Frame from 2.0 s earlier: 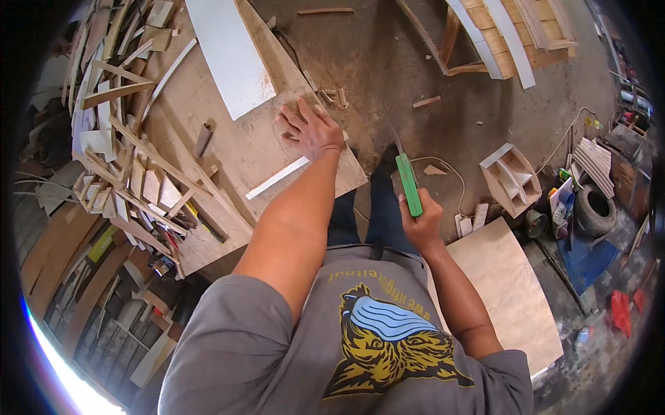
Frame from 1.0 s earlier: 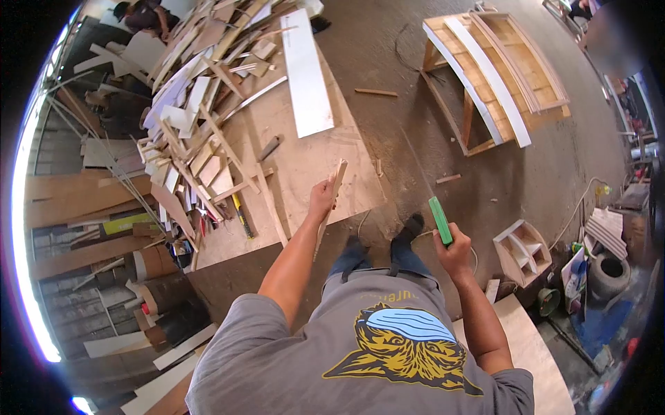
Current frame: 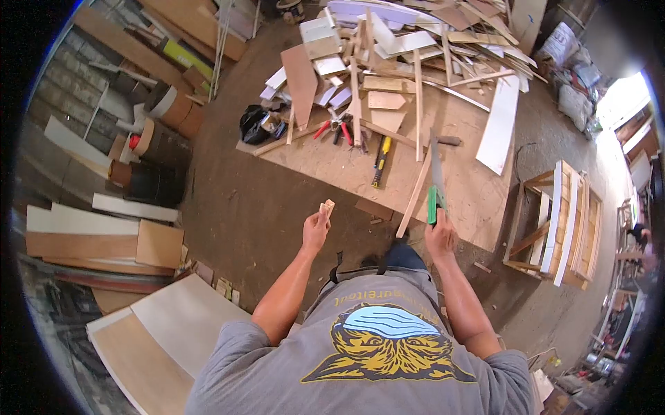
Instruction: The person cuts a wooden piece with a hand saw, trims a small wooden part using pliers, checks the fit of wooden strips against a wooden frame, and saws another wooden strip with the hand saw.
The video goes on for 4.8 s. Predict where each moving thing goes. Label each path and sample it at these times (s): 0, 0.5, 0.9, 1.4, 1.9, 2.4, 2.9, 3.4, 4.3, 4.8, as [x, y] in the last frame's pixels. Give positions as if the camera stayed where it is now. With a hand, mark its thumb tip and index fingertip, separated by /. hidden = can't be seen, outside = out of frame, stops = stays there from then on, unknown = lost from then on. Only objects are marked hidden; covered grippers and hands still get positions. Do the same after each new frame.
hand saw with green handle: [435, 182] [426, 157] [428, 150] stops
short wooden strip with white face: [325, 212] [303, 176] [313, 146] [309, 136] [290, 127] [263, 141] [256, 146] [269, 147] [244, 224] [198, 228]
red-handled cutting pliers: [335, 127] [335, 127] [335, 127] [335, 127] [335, 127] [335, 127] [340, 130] [347, 170] [334, 240] [244, 218]
left hand: [324, 209]/[327, 228] [295, 171]/[312, 183] [304, 137]/[320, 157] [303, 124]/[317, 145] [285, 113]/[298, 132] [261, 132]/[265, 147] [256, 142]/[257, 149] [271, 130]/[283, 140] [253, 184]/[266, 195] [200, 206]/[213, 203]
right hand: [432, 220]/[438, 212] [415, 191]/[419, 179] [411, 182]/[415, 168] [397, 174]/[408, 165] [345, 137]/[356, 133] [313, 130]/[345, 120] [328, 130]/[351, 126] [336, 170]/[340, 169] [309, 256]/[327, 240] [237, 237]/[237, 218]

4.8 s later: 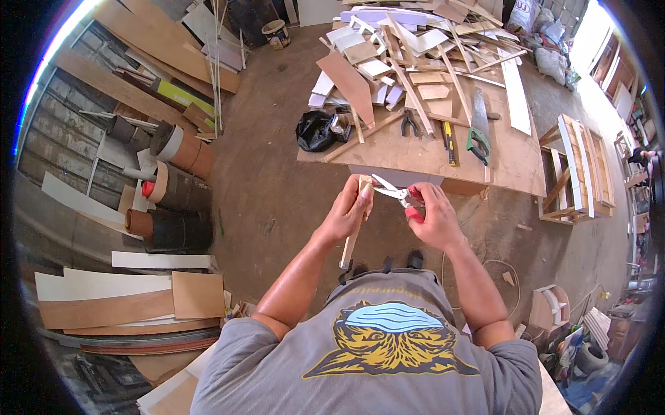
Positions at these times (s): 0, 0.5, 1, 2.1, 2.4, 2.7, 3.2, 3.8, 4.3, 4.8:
short wooden strip with white face: [354, 221] [353, 224] [362, 220] [367, 227] [370, 222] [371, 227] [376, 230] [376, 241] [384, 236] [387, 232]
red-handled cutting pliers: [402, 197] [402, 198] [414, 197] [419, 197] [417, 207] [416, 212] [421, 214] [425, 215] [428, 213] [431, 213]
left hand: [368, 188]/[375, 185] [375, 199]/[377, 201] [391, 198]/[391, 198] [398, 205]/[399, 204] [397, 209]/[397, 207] [399, 213]/[400, 212] [406, 214]/[406, 218] [409, 217]/[410, 216] [415, 214]/[415, 213] [419, 215]/[419, 214]
right hand: [413, 213]/[415, 190] [418, 213]/[418, 188] [431, 214]/[432, 191] [425, 211]/[430, 197] [427, 221]/[430, 201] [426, 227]/[430, 209] [428, 228]/[434, 213] [433, 229]/[440, 212] [439, 228]/[445, 209] [440, 229]/[446, 215]

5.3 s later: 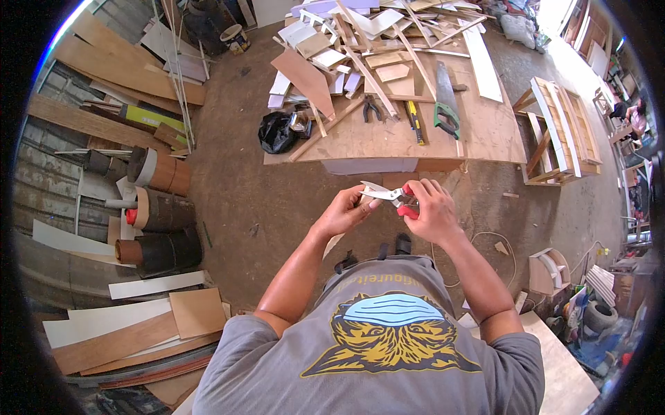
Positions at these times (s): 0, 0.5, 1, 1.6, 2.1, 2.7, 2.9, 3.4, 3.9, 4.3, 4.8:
short wooden strip with white face: [346, 223] [348, 219] [351, 214] [356, 216] [349, 225] [349, 228] [349, 227] [351, 225] [373, 191] [385, 188] [363, 148]
red-handled cutting pliers: [397, 197] [396, 199] [396, 197] [407, 192] [414, 195] [401, 203] [397, 200] [411, 189] [434, 196] [439, 191] [398, 159]
left hand: [379, 202]/[382, 199] [380, 205]/[379, 204] [379, 207]/[381, 201] [386, 209]/[387, 205] [374, 197]/[376, 208] [351, 181]/[371, 202] [347, 182]/[370, 201] [349, 173]/[374, 195] [379, 177]/[375, 199] [391, 177]/[388, 197] [368, 140]/[364, 152]
right hand: [407, 210]/[410, 191] [406, 215]/[410, 197] [407, 213]/[408, 191] [411, 207]/[415, 190] [420, 211]/[426, 192] [409, 219]/[415, 199] [406, 215]/[412, 196] [413, 204]/[420, 193] [440, 211]/[447, 199] [445, 204]/[452, 190] [397, 161]/[408, 147]

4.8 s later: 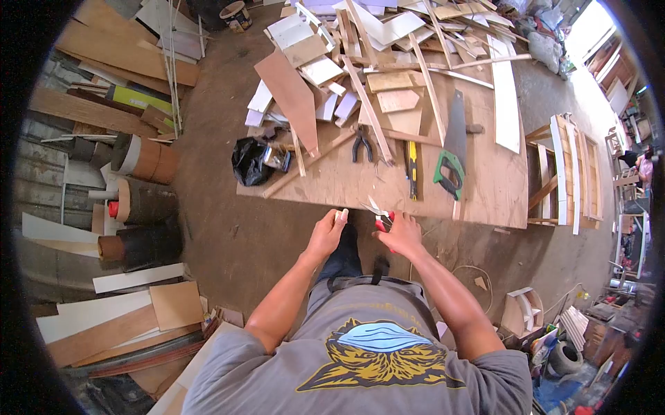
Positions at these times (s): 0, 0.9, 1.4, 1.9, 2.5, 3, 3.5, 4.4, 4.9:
short wooden strip with white face: [339, 221] [314, 134] [335, 163] [388, 172] [385, 174] [341, 141] [340, 142] [348, 150] [370, 135]
red-handled cutting pliers: [382, 217] [362, 176] stops
long narrow wooden strip: [369, 109] [365, 102] [371, 121] [393, 163] [411, 166] [410, 142] stops
flat brown wooden strip: [412, 137] [412, 137] [412, 137] [412, 137] [412, 137] [412, 137] [412, 137] [425, 111] [379, 129]
left hand: [345, 214]/[340, 222] [321, 116]/[322, 129] [337, 114]/[343, 123] [405, 129]/[399, 126] [332, 119]/[350, 132] [287, 111]/[307, 117] [311, 107]/[322, 115] [316, 109]/[330, 117] [343, 105]/[364, 105]
right hand: [378, 234]/[396, 214] [377, 149]/[385, 145] [391, 190]/[385, 184] [421, 234]/[418, 223] [413, 217]/[419, 212] [405, 168]/[410, 161] [416, 135]/[412, 127] [427, 91]/[428, 89] [395, 157]/[397, 136]

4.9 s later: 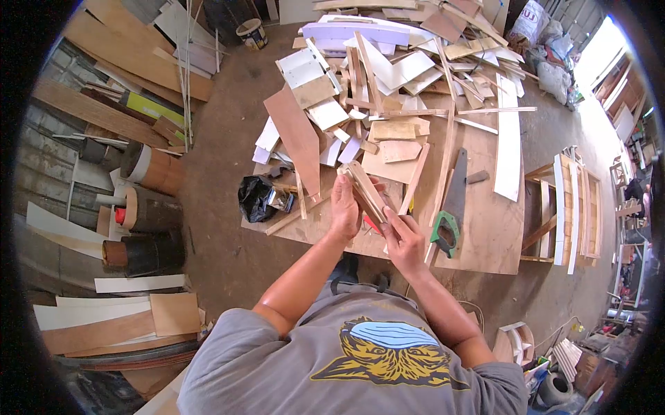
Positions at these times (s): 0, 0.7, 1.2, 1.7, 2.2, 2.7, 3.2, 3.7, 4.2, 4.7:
short wooden strip with white face: [364, 204] [384, 270] [328, 289] [269, 322] [273, 340] [343, 358] [497, 380] [533, 368] [580, 331] [594, 318]
flat brown wooden strip: [374, 195] [391, 256] [344, 275] [288, 309] [289, 324] [359, 339] [506, 362] [556, 350] [579, 331] [593, 326]
left hand: [341, 175]/[362, 173] [360, 238]/[383, 239] [240, 231]/[269, 231] [206, 269]/[227, 270] [204, 304]/[222, 292] [278, 330]/[301, 315] [518, 351]/[525, 343] [555, 364]/[554, 353] [581, 339]/[580, 336] [593, 326]/[591, 323]
right hand: [385, 227]/[388, 209] [403, 290]/[406, 275] [417, 327]/[423, 304] [322, 363]/[330, 357] [337, 371]/[347, 359] [402, 380]/[401, 371] [504, 392]/[496, 393] [533, 387]/[531, 380] [566, 346]/[567, 342] [606, 330]/[605, 327]

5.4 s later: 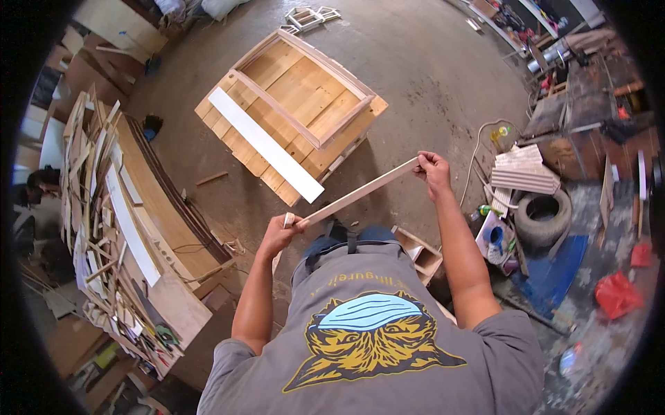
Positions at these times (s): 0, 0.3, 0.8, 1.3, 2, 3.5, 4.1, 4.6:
short wooden strip with white face: [281, 243] [287, 226] [322, 189] [331, 181] [332, 174] stops
flat brown wooden strip: [362, 191] [348, 155] [343, 127] [347, 123] [349, 120] stops
left hand: [307, 224]/[304, 227] [296, 185]/[296, 190] [312, 155]/[305, 159] [322, 151]/[316, 158] [326, 143]/[318, 149] [321, 145]/[320, 156] [321, 141]/[316, 151] [321, 143]/[316, 153]
right hand: [421, 155]/[419, 154] [396, 123]/[395, 123] [375, 97]/[374, 97] [376, 94]/[375, 93] [381, 93]/[380, 92] [374, 94]/[374, 93] stops

